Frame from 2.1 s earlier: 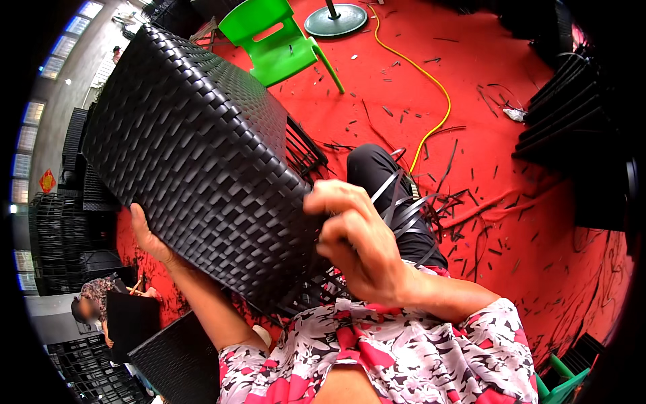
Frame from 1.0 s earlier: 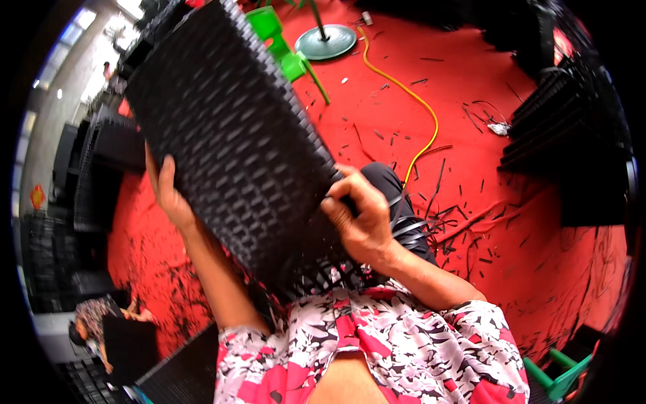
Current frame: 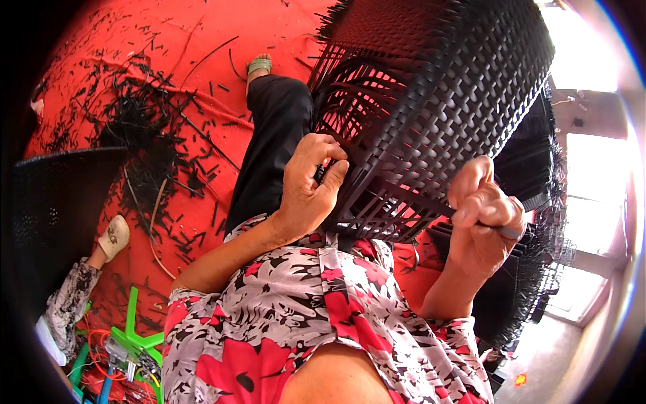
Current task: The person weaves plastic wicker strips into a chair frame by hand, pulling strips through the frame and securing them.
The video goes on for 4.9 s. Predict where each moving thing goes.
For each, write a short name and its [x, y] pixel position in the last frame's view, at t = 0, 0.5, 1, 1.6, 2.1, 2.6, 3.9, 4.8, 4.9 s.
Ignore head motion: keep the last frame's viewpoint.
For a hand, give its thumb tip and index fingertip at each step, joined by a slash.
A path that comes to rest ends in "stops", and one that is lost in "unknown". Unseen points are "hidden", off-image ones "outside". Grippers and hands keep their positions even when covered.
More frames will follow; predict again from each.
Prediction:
black woven wicker chair frame: [429, 111] [403, 99] [402, 102] [397, 102] [399, 101] [436, 136] stops
black plastic wicker strip: [404, 192] [396, 204] [381, 193] [371, 180] [328, 141] [312, 160] [271, 110] [340, 140] [342, 133]
left hand: [345, 163]/[341, 159] [353, 177]/[354, 160] [366, 189]/[355, 180] [364, 182]/[361, 175] [262, 99]/[267, 102] [280, 143]/[287, 146] [99, 32]/[103, 39] [285, 118]/[285, 122] [263, 99]/[265, 103]
right hand: [469, 228]/[483, 213] [412, 218]/[415, 204] [393, 208]/[399, 200] [385, 192]/[392, 185] [451, 172]/[465, 160] [457, 217]/[466, 208] [510, 216]/[515, 211] [481, 290]/[485, 256] [484, 271]/[492, 235]

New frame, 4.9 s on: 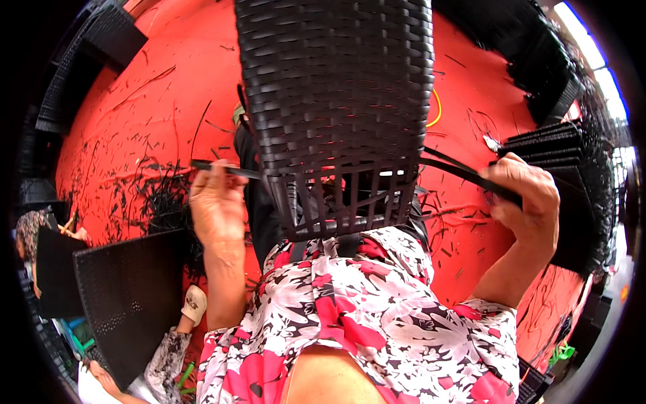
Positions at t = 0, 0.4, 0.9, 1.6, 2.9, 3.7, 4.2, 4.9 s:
black woven wicker chair frame: [338, 106] [338, 106] [344, 95] [329, 43] [331, 85] [329, 77] [330, 93] [349, 113]
black plastic wicker strip: [245, 174] [217, 177] [203, 172] hidden hidden hidden hidden hidden
left hand: [212, 169]/[215, 170] [137, 171]/[139, 171] [136, 169]/[144, 170] [247, 171]/[256, 170] [200, 175]/[211, 175] [287, 171]/[294, 172] [288, 154]/[292, 159] [264, 161]/[263, 157]
right hand: [490, 223]/[491, 169] [442, 160]/[438, 142] [421, 202]/[433, 190] [428, 164]/[405, 136] [410, 185]/[415, 146] [446, 158]/[438, 134] [445, 157]/[435, 136] [421, 168]/[416, 149]

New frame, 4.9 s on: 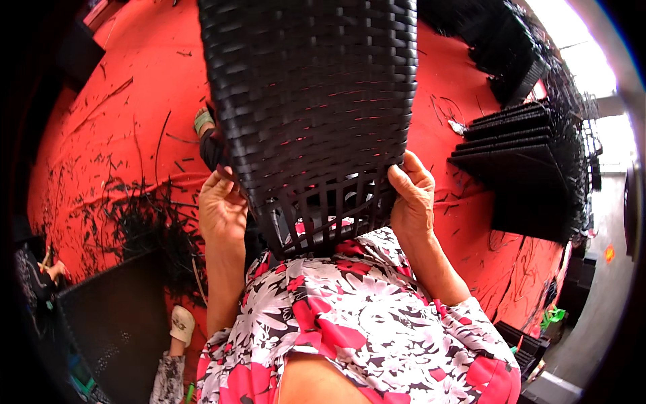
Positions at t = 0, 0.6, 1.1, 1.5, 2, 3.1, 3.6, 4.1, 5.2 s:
black woven wicker chair frame: [313, 116] [318, 116] [327, 107] [317, 94] [303, 90] [298, 85] [324, 103] [305, 106] [232, 83]
left hand: [226, 175]/[225, 171] [250, 205]/[251, 203] [248, 185]/[240, 191] [253, 183]/[247, 188] [254, 180]/[257, 195] [257, 168]/[256, 188] [249, 173]/[245, 184] [237, 171]/[235, 185] [198, 199]/[195, 205]
right hand: [393, 167]/[387, 147] [404, 151]/[400, 128] [390, 163]/[409, 130] [305, 183]/[318, 165] [299, 169]/[306, 172] [283, 178]/[269, 171] [372, 167]/[396, 107] [362, 152]/[376, 117] [383, 156]/[365, 159]

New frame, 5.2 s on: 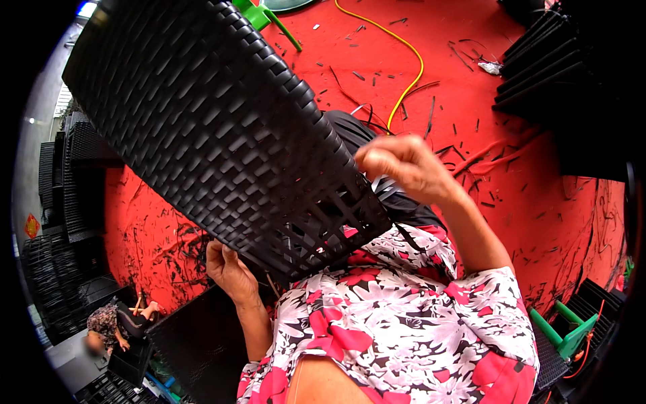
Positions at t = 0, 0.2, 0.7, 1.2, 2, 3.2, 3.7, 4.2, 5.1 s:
black woven wicker chair frame: [217, 141] [209, 140] [203, 146] [192, 163] [162, 208] [182, 112] [232, 56] [229, 65] [223, 62]
left hand: [226, 243]/[227, 246] [225, 246]/[227, 249] [181, 228]/[162, 207] [195, 247]/[172, 226] [187, 272]/[183, 268] [132, 137]/[144, 123] [165, 62]/[177, 52] [156, 74]/[170, 65] outside
right hand: [365, 160]/[355, 164] [372, 105]/[364, 114] [338, 199]/[338, 170] [328, 230]/[325, 186] [252, 186]/[225, 156] [251, 102]/[255, 90] [330, 56]/[314, 52] [309, 79]/[286, 81] outside

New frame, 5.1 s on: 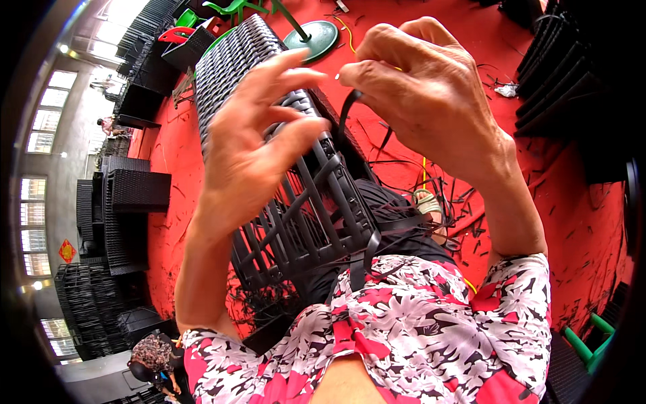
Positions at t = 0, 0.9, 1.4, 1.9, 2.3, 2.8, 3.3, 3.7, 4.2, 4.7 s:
black woven wicker chair frame: [283, 167] [283, 167] [283, 167] [283, 167] [283, 167] [269, 159] [294, 145] [297, 137] [291, 136] [279, 140]
black plastic wicker strip: [348, 104] [414, 24] [424, 27] [416, 35] hidden hidden hidden hidden hidden [292, 176]
left hand: [316, 114]/[296, 60] [363, 78]/[367, 59] [333, 84]/[340, 73] [315, 79]/[322, 69] [225, 102]/[229, 91] [268, 248]/[270, 242] [280, 232]/[278, 228] [307, 230]/[303, 228] [266, 188]/[267, 187] [258, 205]/[265, 203]
right hand: [360, 95]/[347, 74] outside outside unknown

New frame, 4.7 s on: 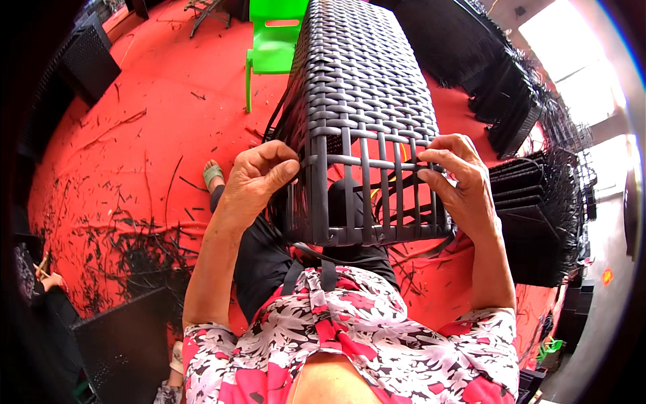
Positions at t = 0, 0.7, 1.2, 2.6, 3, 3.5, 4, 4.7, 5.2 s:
black woven wicker chair frame: [363, 121] [353, 119] [337, 121] [361, 115] [358, 116] [349, 117] [341, 114] stops
black plastic wicker strip: [363, 162] [341, 159] [306, 163] hidden hidden hidden hidden [515, 104] hidden
left hand: [298, 164]/[297, 166] [291, 190]/[295, 186] [275, 153]/[286, 170] [381, 161]/[376, 149] [396, 143]/[383, 132] [388, 135]/[371, 128] [372, 126]/[361, 121] [471, 63]/[462, 66] [450, 257]/[470, 235]
right hand: [422, 175]/[424, 157] [394, 163]/[394, 144] [359, 166]/[366, 139] [431, 158]/[436, 151] [425, 147]/[430, 147] [406, 155]/[391, 139] [410, 154]/[403, 143] [543, 172]/[541, 173] unknown

